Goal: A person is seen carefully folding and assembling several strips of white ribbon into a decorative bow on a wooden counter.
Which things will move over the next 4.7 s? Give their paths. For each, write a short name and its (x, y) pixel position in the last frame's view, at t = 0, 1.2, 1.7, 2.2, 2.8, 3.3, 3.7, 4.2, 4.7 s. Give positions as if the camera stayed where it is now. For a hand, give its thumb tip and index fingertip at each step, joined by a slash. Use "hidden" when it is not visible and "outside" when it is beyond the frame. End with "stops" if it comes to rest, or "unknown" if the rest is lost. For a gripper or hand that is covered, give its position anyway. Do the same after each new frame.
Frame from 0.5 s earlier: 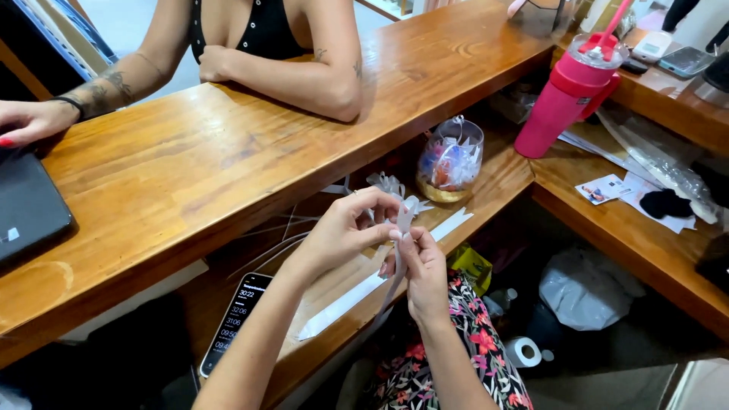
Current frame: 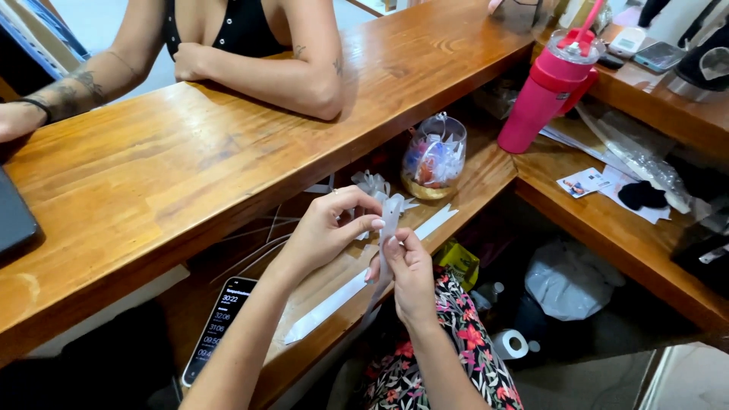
left hand: (383, 218)/(387, 210) (394, 220)/(396, 224) (396, 218)/(398, 221) (389, 206)/(392, 211) (387, 204)/(393, 204) (383, 210)/(391, 209) (383, 209)/(386, 211) (384, 209)/(387, 213) (398, 225)/(391, 225)

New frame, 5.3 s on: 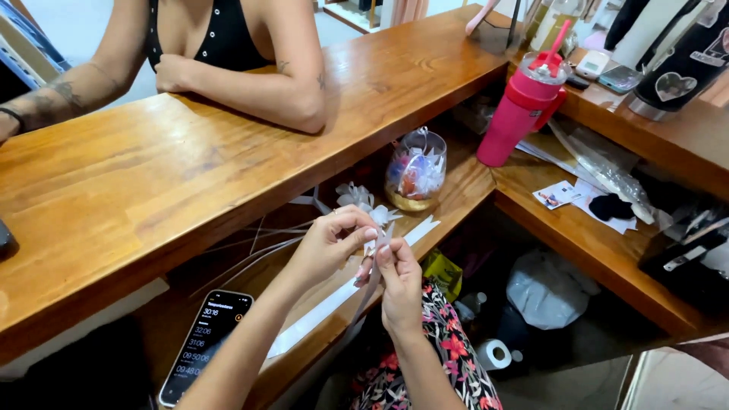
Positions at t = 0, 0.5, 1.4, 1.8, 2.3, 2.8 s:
white ribbon strip with folded loops: (378, 251) (379, 256) (368, 262) stops
left hand: (378, 235)/(380, 235) (387, 243)/(388, 240) (374, 235)/(375, 243) (375, 235)/(376, 244) (376, 240)/(377, 248) (376, 243)/(379, 250)
right hand: (385, 246)/(375, 253) (388, 240)/(376, 250) (392, 230)/(377, 223) (394, 228)/(379, 222) (396, 228)/(385, 228) (388, 233)/(383, 235)

